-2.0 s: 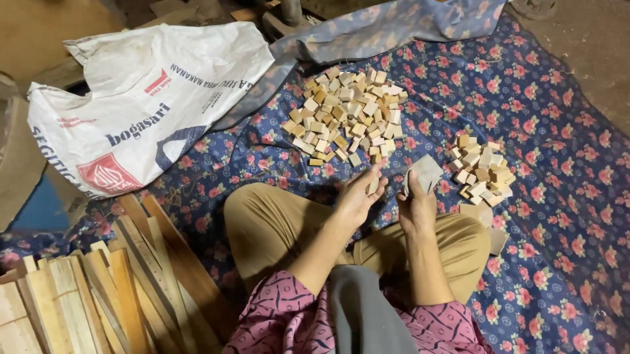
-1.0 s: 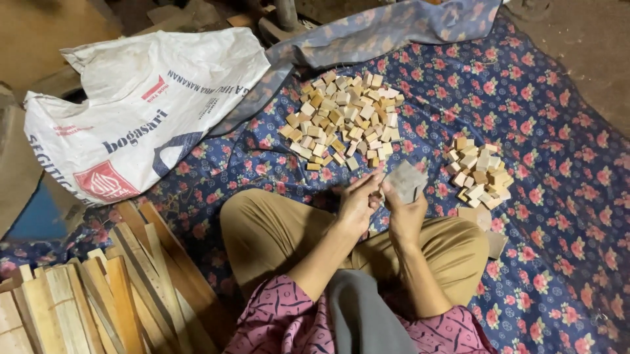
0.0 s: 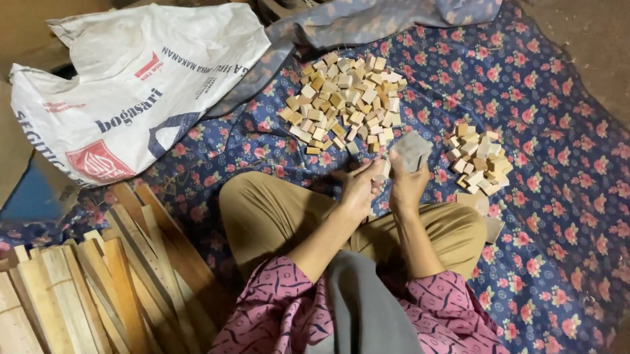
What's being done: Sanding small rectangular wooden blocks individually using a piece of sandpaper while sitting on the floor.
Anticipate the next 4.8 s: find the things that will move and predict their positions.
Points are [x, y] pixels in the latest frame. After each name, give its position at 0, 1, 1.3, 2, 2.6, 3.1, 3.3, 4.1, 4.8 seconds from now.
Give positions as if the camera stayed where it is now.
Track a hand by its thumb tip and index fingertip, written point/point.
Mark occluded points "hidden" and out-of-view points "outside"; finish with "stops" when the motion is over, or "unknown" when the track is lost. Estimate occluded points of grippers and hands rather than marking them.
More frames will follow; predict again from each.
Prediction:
grey folded sandpaper: [411, 150] [406, 164] [409, 158] [400, 165] [402, 164] [410, 156] [413, 149] [410, 173] [518, 164]
left hand: [380, 157]/[382, 158] [379, 155]/[381, 153] [380, 147]/[381, 145] [376, 154]/[378, 155] [379, 152]/[380, 154] [380, 155]/[382, 152] [382, 154]/[384, 153] [383, 161]/[377, 157] [515, 166]/[502, 167]
right hand: [389, 145]/[404, 144] [390, 146]/[399, 148] [377, 153]/[392, 157] [378, 162]/[392, 162] [379, 162]/[393, 161] [384, 155]/[401, 151] [387, 149]/[405, 144] [391, 167]/[400, 169] [504, 161]/[518, 161]

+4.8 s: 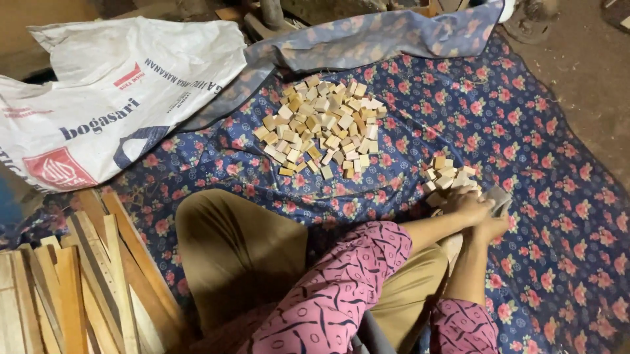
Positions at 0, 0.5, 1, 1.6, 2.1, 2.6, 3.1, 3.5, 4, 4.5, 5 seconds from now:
grey folded sandpaper: [497, 200] [499, 201] [346, 169] [360, 169] [376, 176] [369, 182] [365, 177] [373, 165] [369, 174] [365, 174] [373, 169]
small wooden block: [327, 172] [327, 172] [327, 170] [339, 178] [333, 188] [333, 198] [328, 195] [332, 190] [330, 194] [330, 191] [335, 190]
left hand: [494, 201]/[482, 201] [486, 199]/[476, 194] [353, 186]/[352, 180] [340, 168]/[338, 167] [339, 178]/[344, 166] [344, 180]/[344, 168] [340, 173]/[341, 166] [344, 173]/[344, 167] [342, 172]/[344, 168] [341, 172]/[343, 166] [343, 174]/[345, 171]
right hand: [484, 195]/[498, 196] [476, 194]/[494, 201] [335, 174]/[344, 170] [344, 171]/[351, 173] [352, 180]/[368, 179] [340, 182]/[359, 172] [338, 179]/[358, 168] [344, 164]/[364, 155] [343, 172]/[363, 163] [338, 173]/[356, 166] [345, 167]/[366, 160]

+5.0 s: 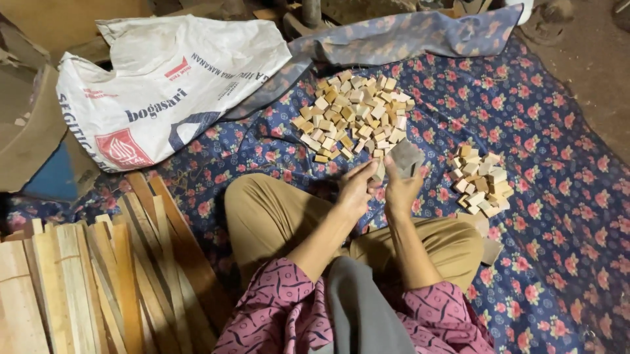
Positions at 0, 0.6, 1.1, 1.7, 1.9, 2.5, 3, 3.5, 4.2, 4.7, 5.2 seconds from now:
grey folded sandpaper: [407, 157] [408, 161] [411, 160] [407, 159] [404, 162] [400, 169] [410, 159] [412, 160] [411, 158] [407, 152] [416, 170]
right hand: [380, 155]/[399, 149] [383, 159]/[400, 154] [386, 157]/[402, 154] [385, 155]/[405, 149] [376, 162]/[392, 158] [382, 143]/[402, 139] [387, 154]/[402, 150] [386, 159]/[403, 154] [387, 152]/[414, 151] [381, 147]/[399, 142] [401, 170]/[404, 175]

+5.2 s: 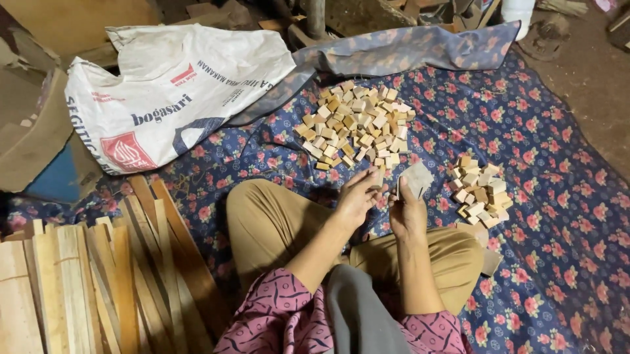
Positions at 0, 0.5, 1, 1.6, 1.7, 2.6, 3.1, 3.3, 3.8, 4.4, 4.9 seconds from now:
grey folded sandpaper: [415, 180] [408, 170] [411, 168] [410, 170] [410, 163] [402, 173] [414, 162] [408, 172] [412, 165] [413, 164] [417, 185]
right hand: [401, 180]/[403, 184] [386, 173]/[396, 174] [386, 166]/[401, 165] [387, 171]/[400, 170] [387, 158]/[412, 157] [376, 169]/[390, 166] [391, 162]/[407, 160] [385, 167]/[403, 164] [385, 161]/[410, 159] [386, 159]/[401, 156] [404, 185]/[406, 188]

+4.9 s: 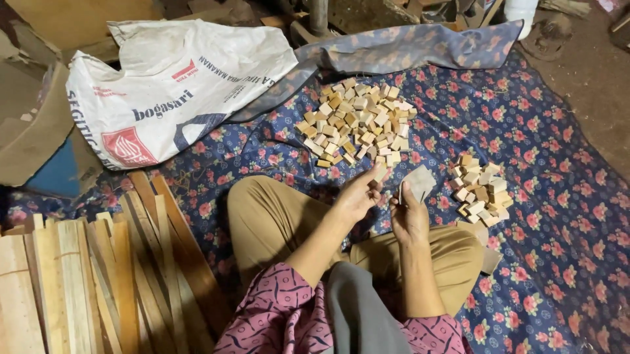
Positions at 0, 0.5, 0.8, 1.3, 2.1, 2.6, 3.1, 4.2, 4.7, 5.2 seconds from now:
grey folded sandpaper: [417, 184] [412, 176] [411, 174] [403, 172] [407, 167] [407, 175] [409, 172] [418, 166] [405, 178] [422, 177]
left hand: [382, 162]/[381, 169] [389, 173]/[389, 181] [385, 169]/[387, 163] [381, 161]/[381, 161] [383, 164]/[382, 164] [383, 166]/[383, 167] [382, 159]/[385, 163] [386, 160]/[388, 161] [384, 160]/[386, 161] [376, 165]/[382, 175]
right hand: [404, 184]/[406, 187] [386, 171]/[399, 179] [387, 167]/[399, 171] [386, 168]/[399, 166] [381, 161]/[399, 155] [380, 171]/[396, 167] [385, 169]/[403, 164] [394, 162]/[411, 157] [379, 175]/[397, 169] [404, 172]/[409, 177]

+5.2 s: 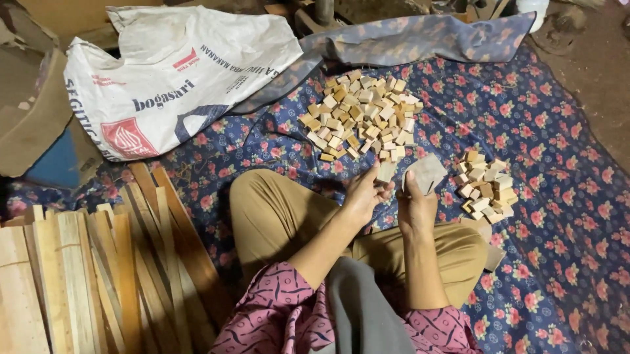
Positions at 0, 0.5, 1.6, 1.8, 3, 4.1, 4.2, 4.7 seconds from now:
grey folded sandpaper: [426, 174] [416, 176] [419, 174] [420, 170] [426, 171] [406, 179] [416, 172] [447, 184]
small wooden block: [386, 172] [389, 179] [388, 180] [390, 179] [393, 179] [381, 188] [386, 184] [419, 186]
left hand: [380, 161]/[385, 171] [390, 169]/[391, 164] [389, 165]/[392, 169] [392, 164]/[394, 170] [394, 165]/[397, 170] [380, 170]/[382, 176] [384, 173]/[384, 176] [419, 182]/[416, 173]
right hand: [408, 169]/[413, 174] [391, 169]/[406, 170] [389, 170]/[408, 163] [394, 168]/[414, 161] [403, 163]/[411, 168] [391, 167]/[399, 169] [395, 163]/[403, 165] [426, 178]/[438, 179]

